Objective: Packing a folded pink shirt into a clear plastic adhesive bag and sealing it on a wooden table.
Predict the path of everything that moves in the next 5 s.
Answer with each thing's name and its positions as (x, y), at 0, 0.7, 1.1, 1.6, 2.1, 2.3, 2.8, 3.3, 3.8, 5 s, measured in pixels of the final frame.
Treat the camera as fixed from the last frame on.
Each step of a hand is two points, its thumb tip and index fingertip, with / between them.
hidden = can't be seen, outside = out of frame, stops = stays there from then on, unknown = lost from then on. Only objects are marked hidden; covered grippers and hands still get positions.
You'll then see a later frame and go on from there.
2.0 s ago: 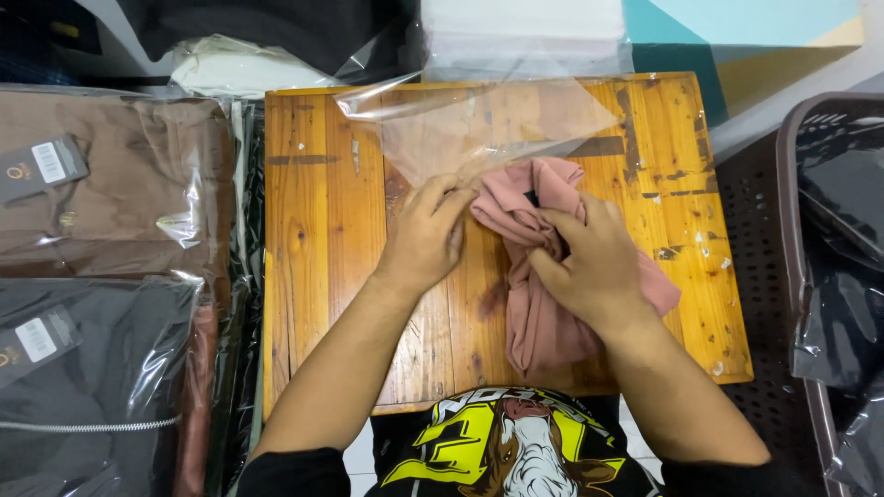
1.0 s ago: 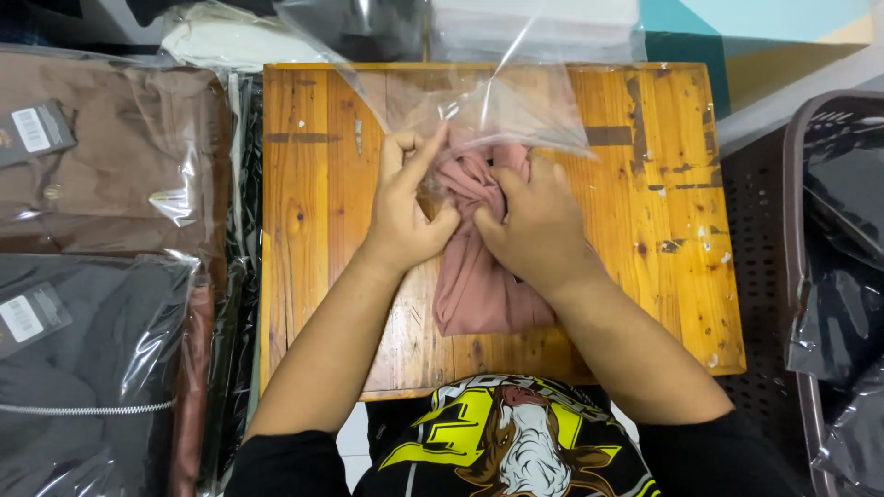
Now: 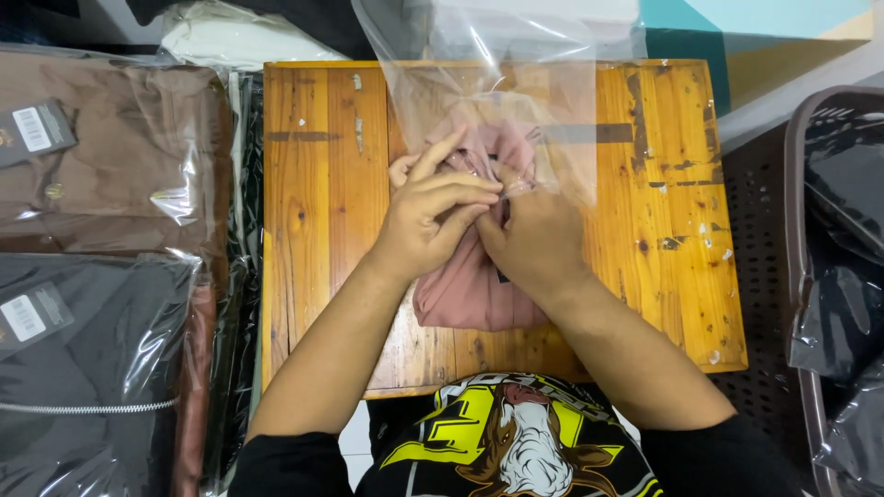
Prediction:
folded pink shirt: (481, 242) (498, 227) (499, 226) (502, 225) (501, 226) (505, 224) (511, 288) (511, 293) (509, 299) (522, 226)
clear plastic adhesive bag: (490, 90) (501, 104) (503, 106) (495, 115) (499, 132) (504, 141) (504, 191) (505, 201) (508, 232) (515, 188)
left hand: (488, 204)/(494, 202) (495, 215)/(500, 217) (490, 222)/(496, 225) (422, 159)/(380, 143) (459, 193)/(440, 168) (458, 202)/(432, 155) (462, 272)/(414, 229) (450, 303)/(417, 261) (445, 324)/(425, 290) (470, 300)/(418, 248)
right hand: (482, 207)/(490, 173) (534, 185)/(562, 134) (532, 190)/(564, 148) (618, 220)/(616, 222) (572, 169)/(575, 174) (566, 190)/(576, 176) (579, 265)/(590, 228) (582, 308)/(599, 250) (572, 343)/(597, 279) (561, 339)/(639, 231)

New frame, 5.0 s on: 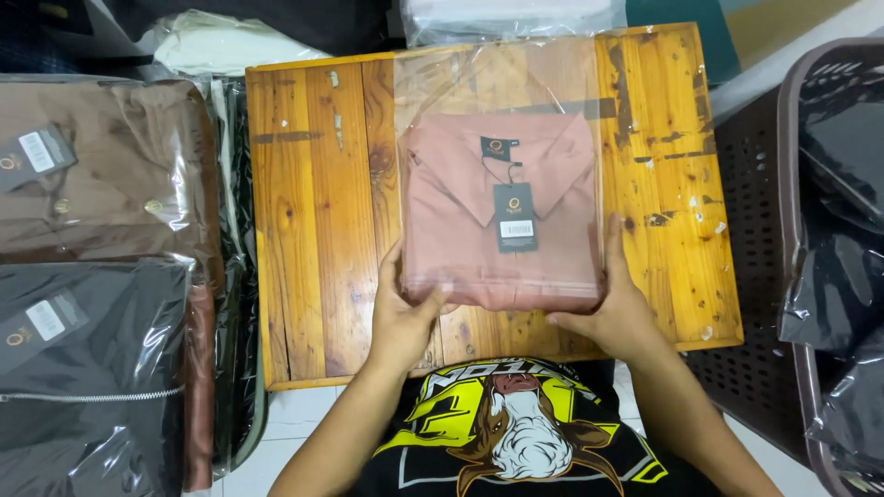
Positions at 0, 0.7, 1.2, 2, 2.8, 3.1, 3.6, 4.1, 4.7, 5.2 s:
folded pink shirt: (501, 211) (501, 219) (501, 219) (506, 185) (507, 159) (508, 151) (507, 151) (500, 141) stops
left hand: (450, 287)/(400, 238) (462, 319)/(407, 252) (452, 300)/(419, 253) (418, 307)/(428, 269) (499, 314)/(529, 289) (508, 347)/(512, 275) (429, 261)/(418, 247) (423, 271)/(416, 253) (426, 239)/(397, 209) (410, 232)/(385, 179)
right hand: (541, 321)/(618, 210) (558, 301)/(600, 255) (489, 331)/(480, 305) (476, 261)/(459, 240) (511, 228)/(511, 189) (491, 239)/(483, 200) (483, 242)/(481, 202) (483, 219)/(488, 191) (576, 326)/(574, 297) (607, 223)/(595, 197)

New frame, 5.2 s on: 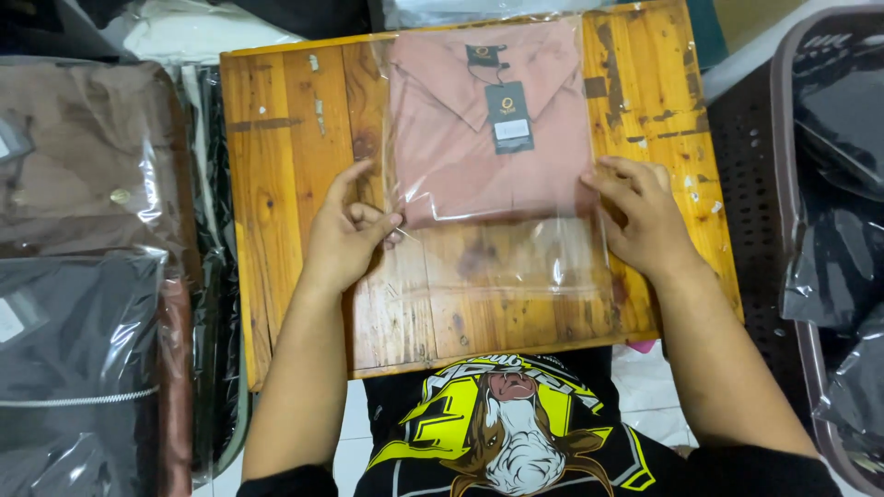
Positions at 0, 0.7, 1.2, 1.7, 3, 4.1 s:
folded pink shirt: (490, 124) (490, 126) (503, 160) (507, 188) (487, 246) (486, 242)
clear plastic adhesive bag: (495, 159) (490, 155) (512, 189) (514, 140) (484, 214) (484, 211)
left hand: (399, 219)/(372, 165) (404, 218)/(423, 193) (407, 203)/(426, 178) (348, 133)/(384, 149) (372, 140)/(348, 127) (369, 108)/(370, 100)
right hand: (602, 206)/(589, 179) (594, 198)/(573, 183) (617, 200)/(598, 172) (660, 110)/(631, 111) (571, 121)/(572, 119) (401, 103)/(386, 88)

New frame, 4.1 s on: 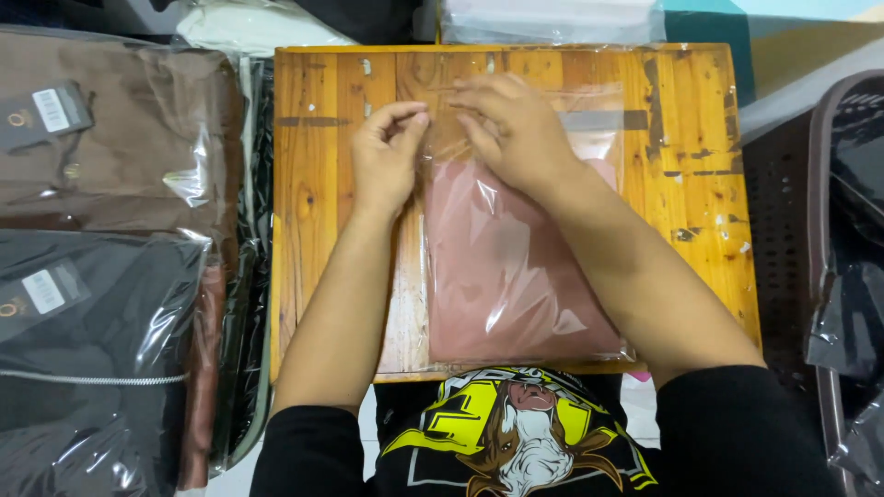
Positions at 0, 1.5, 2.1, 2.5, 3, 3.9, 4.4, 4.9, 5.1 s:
thin clear adhesive backing strip: hidden hidden (522, 101) (527, 104) (525, 102) (647, 55) (732, 61) (773, 43) (745, 46)
left hand: (425, 117)/(427, 109) (454, 147)/(459, 136) (439, 140)/(445, 130) (443, 141)/(450, 134) (437, 138)/(443, 133) (433, 130)/(429, 136) (428, 127)/(421, 139) stops
right hand: (464, 116)/(450, 101) (470, 130)/(469, 131) (495, 103)/(493, 112) (450, 137)/(464, 126) (465, 117)/(469, 122) (711, 20)/(704, 28) outside outside/(876, 31) (754, 84)/(766, 68)

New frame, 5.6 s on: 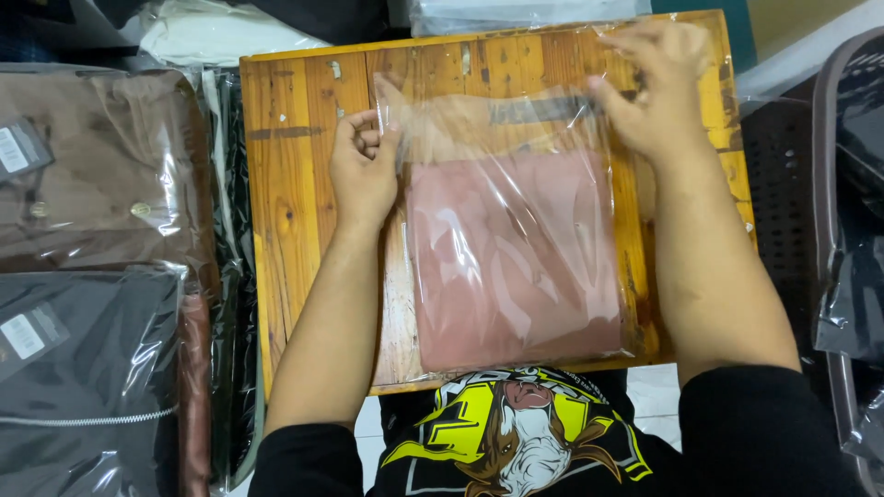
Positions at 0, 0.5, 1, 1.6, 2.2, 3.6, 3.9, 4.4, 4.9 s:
thin clear adhesive backing strip: (642, 34) (624, 33) (636, 65) stops
left hand: (393, 127)/(380, 119) (396, 130)/(385, 121) (398, 150)/(385, 166) (416, 168)/(402, 149) (413, 157)/(400, 137) (401, 146)/(409, 135) (400, 149)/(411, 135) (432, 142)/(399, 112) (509, 183)/(505, 156)
right hand: (593, 83)/(599, 44) (562, 69)/(569, 72) (625, 107)/(618, 109) (610, 162)/(613, 151) (592, 153)/(604, 128) (621, 135)/(618, 128) (614, 143)/(611, 115) (596, 134)/(609, 106) (604, 123)/(615, 104)

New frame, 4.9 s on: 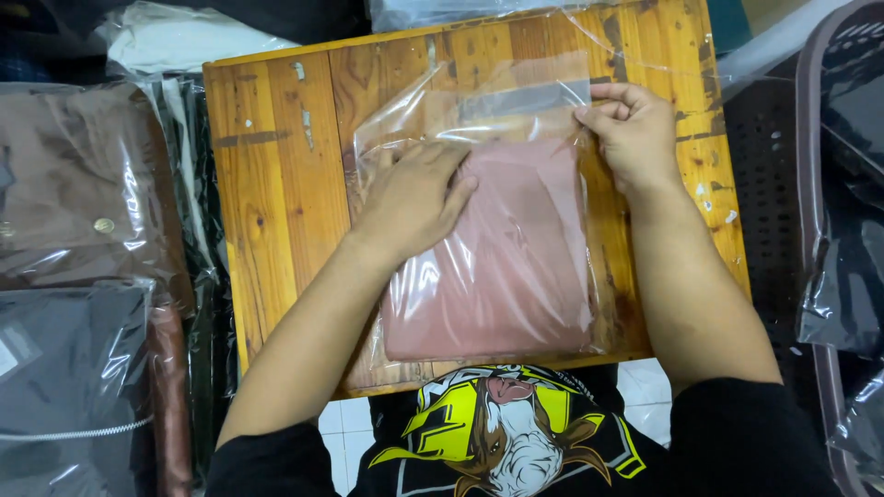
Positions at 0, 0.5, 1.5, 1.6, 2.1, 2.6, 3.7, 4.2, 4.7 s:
clear plastic adhesive bag: (485, 221) (481, 222) (481, 221) (482, 219) (484, 220) (482, 220) (481, 221) (482, 229) (481, 245)
left hand: (473, 180)/(470, 152) (485, 183)/(472, 143) (476, 200)/(468, 149) (478, 187)/(470, 147) (504, 166)/(488, 156) (499, 170)/(493, 139) (507, 178)/(491, 136) (500, 175)/(492, 133) (486, 186)/(486, 141)
right hand: (576, 111)/(587, 91) (570, 116)/(578, 94) (483, 227)/(489, 146) (494, 213)/(492, 146) (578, 97)/(582, 81) (579, 92)/(575, 89) (482, 72)/(490, 74) (481, 83)/(488, 88) (490, 128)/(500, 119)

